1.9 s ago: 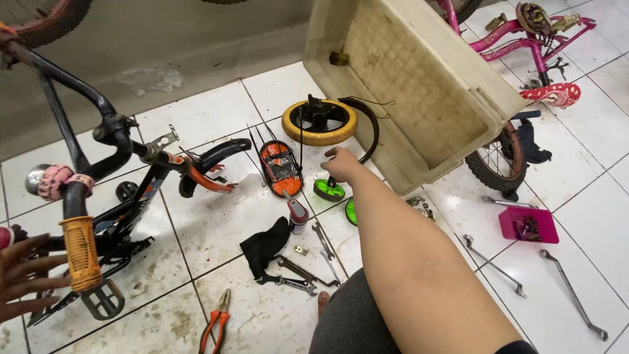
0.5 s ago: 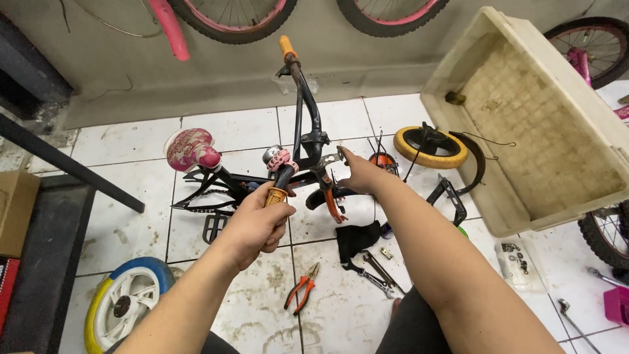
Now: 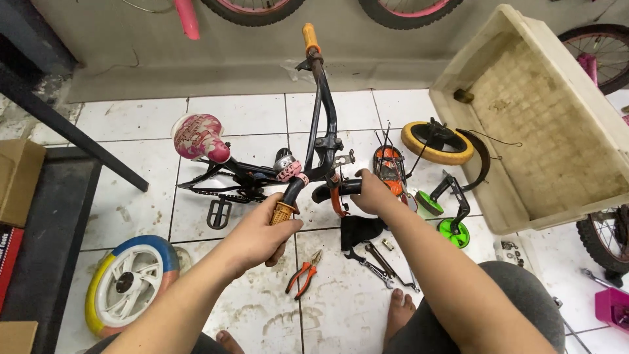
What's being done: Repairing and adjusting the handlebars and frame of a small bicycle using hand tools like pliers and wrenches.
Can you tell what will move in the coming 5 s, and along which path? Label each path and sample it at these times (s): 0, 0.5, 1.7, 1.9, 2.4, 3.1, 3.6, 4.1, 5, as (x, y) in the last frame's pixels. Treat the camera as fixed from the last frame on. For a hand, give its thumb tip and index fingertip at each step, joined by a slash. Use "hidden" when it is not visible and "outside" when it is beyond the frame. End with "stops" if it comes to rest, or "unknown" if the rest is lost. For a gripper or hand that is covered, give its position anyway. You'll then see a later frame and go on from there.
small black bicycle frame with pink seat: (280, 177) (276, 176) (286, 167) (282, 165) (290, 185) (296, 185) (292, 179) (296, 180) (291, 177)
left hand: (296, 224)/(298, 212) (315, 207)/(312, 208) (183, 126)/(197, 151) (184, 131)/(196, 155) (182, 179)/(204, 213) (261, 209)/(249, 172) (242, 192)/(229, 179) (246, 189)/(230, 184) (246, 192)/(233, 178)
right hand: (351, 196)/(358, 176) (322, 204)/(316, 198) (303, 166)/(319, 166) (314, 161)/(330, 159) (350, 166)/(372, 168) (359, 172)/(381, 157) (392, 143)/(385, 130) (383, 153)/(398, 130) (355, 153)/(361, 121)

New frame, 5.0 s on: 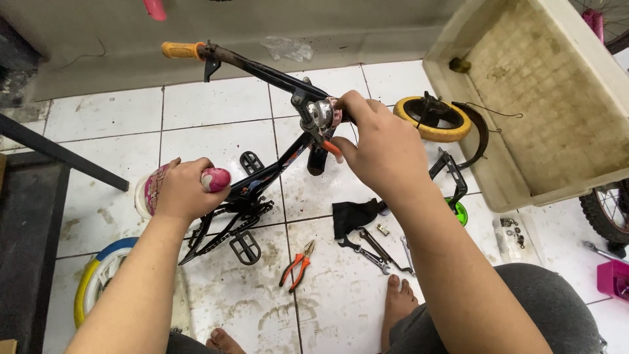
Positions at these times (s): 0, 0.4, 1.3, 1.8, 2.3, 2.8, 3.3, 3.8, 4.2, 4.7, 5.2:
small black bicycle frame with pink seat: (272, 172) (272, 171) (276, 173) (275, 166) (264, 175) (259, 174) (263, 176) (272, 176) stops
small silver combination wrench: (407, 254) (407, 254) (407, 254) (407, 254) (407, 254) (407, 254) (407, 254) (407, 254) (407, 254) (407, 248) (390, 244)
right hand: (336, 145)/(341, 108) (351, 137)/(339, 111) (362, 137)/(340, 106) (352, 131)/(335, 97) (350, 133)/(335, 97) (348, 129)/(335, 80) (353, 127)/(342, 113) (415, 125)/(406, 118) (414, 246)/(413, 243) (413, 268)/(413, 261) (408, 263)/(401, 262)

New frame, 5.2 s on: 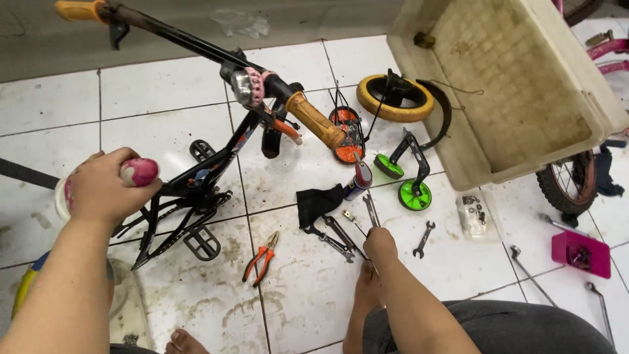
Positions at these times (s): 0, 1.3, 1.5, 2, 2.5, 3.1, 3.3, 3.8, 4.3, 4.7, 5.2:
small black bicycle frame with pink seat: (218, 160) (217, 156) (216, 153) (217, 148) (218, 146) (217, 146) stops
small silver combination wrench: (357, 226) (293, 156) (282, 144) (279, 138) (277, 136) (278, 129) (277, 128) (277, 128) (277, 127) (276, 127) hidden
left hand: (158, 182)/(141, 175) (163, 179)/(152, 168) (164, 178)/(151, 169) (166, 177)/(152, 167) (164, 177)/(151, 166) stops
right hand: (375, 244)/(369, 244) (292, 158)/(294, 151) (287, 151)/(289, 146) (286, 145)/(286, 142) (283, 142)/(282, 140) (283, 135)/(282, 130) (284, 134)/(287, 131) (289, 131)/(293, 130) (288, 127)/(294, 127) (286, 130)/(294, 135) (284, 122)/(296, 127)

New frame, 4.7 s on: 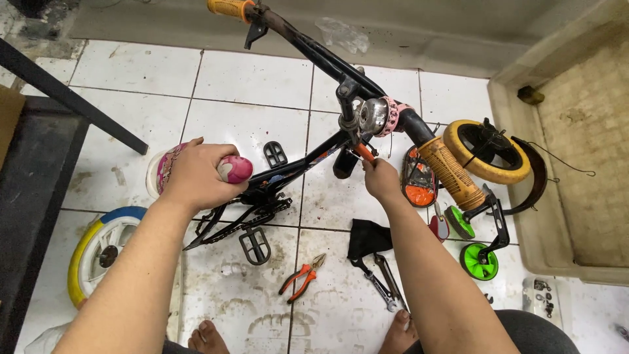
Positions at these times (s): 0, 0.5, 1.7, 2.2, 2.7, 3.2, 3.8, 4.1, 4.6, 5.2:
right hand: (364, 162)/(368, 167) (367, 154)/(376, 161) (360, 169)/(355, 175) (360, 163)/(362, 166) (364, 160)/(369, 167) (355, 172)/(355, 175) (360, 167)/(363, 165) (358, 164)/(361, 162) (362, 162)/(365, 162) (361, 158)/(368, 161)

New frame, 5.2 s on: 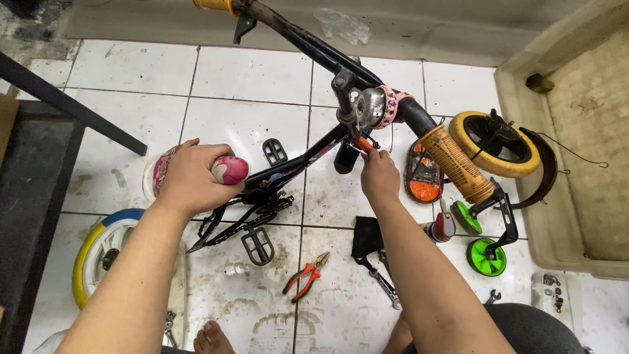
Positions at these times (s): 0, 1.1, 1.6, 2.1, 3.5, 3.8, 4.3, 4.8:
small black bicycle frame with pink seat: (300, 162) (300, 161) (297, 161) (296, 163) (288, 196) (299, 187) (285, 177) (283, 175)
small silver combination wrench: (357, 149) hidden hidden hidden (333, 267) stops
left hand: (242, 184)/(233, 171) (242, 186)/(233, 172) (243, 186)/(233, 172) (243, 185)/(233, 172) (237, 188)/(233, 176) (233, 187)/(232, 173) (212, 174)/(214, 150) (212, 173)/(213, 152)
right hand: (363, 154)/(370, 157) (363, 156)/(375, 159) (369, 158)/(375, 152) (365, 149)/(376, 152) (378, 278)/(377, 262) (410, 290)/(403, 272) (394, 306)/(395, 281) (403, 290)/(400, 279)

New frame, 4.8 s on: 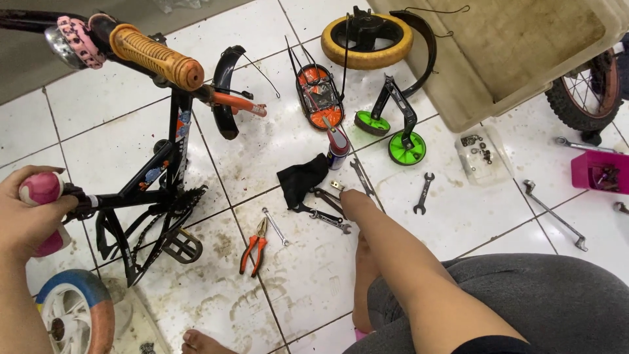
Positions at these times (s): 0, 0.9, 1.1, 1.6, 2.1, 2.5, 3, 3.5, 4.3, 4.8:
small black bicycle frame with pink seat: (162, 167) (164, 167) (163, 165) (164, 165) (165, 166) (169, 164) (151, 164) (134, 171) (116, 148) (118, 135)
steel open-end wrench: (362, 177) (362, 177) (362, 177) (362, 177) (360, 172) (356, 179) (313, 180) (244, 182) (234, 119) (224, 87)
black offset ring wrench: (330, 197) (350, 197) stops
left hand: (74, 200)/(62, 179) (75, 199)/(62, 179) (75, 199)/(62, 179) (76, 200)/(63, 182) (76, 198)/(64, 175) (78, 198)/(66, 180) (72, 202)/(66, 183) (71, 201)/(69, 169) (59, 200)/(66, 174) (60, 194)/(62, 172)
right hand: (350, 213)/(346, 206) (334, 217)/(330, 213) (334, 221)/(327, 215) (327, 227)/(322, 219) (364, 191)/(370, 180) (365, 201)/(367, 183) (362, 198)/(361, 199) (241, 184)/(253, 173) (241, 120)/(245, 119) (239, 108)/(242, 104)

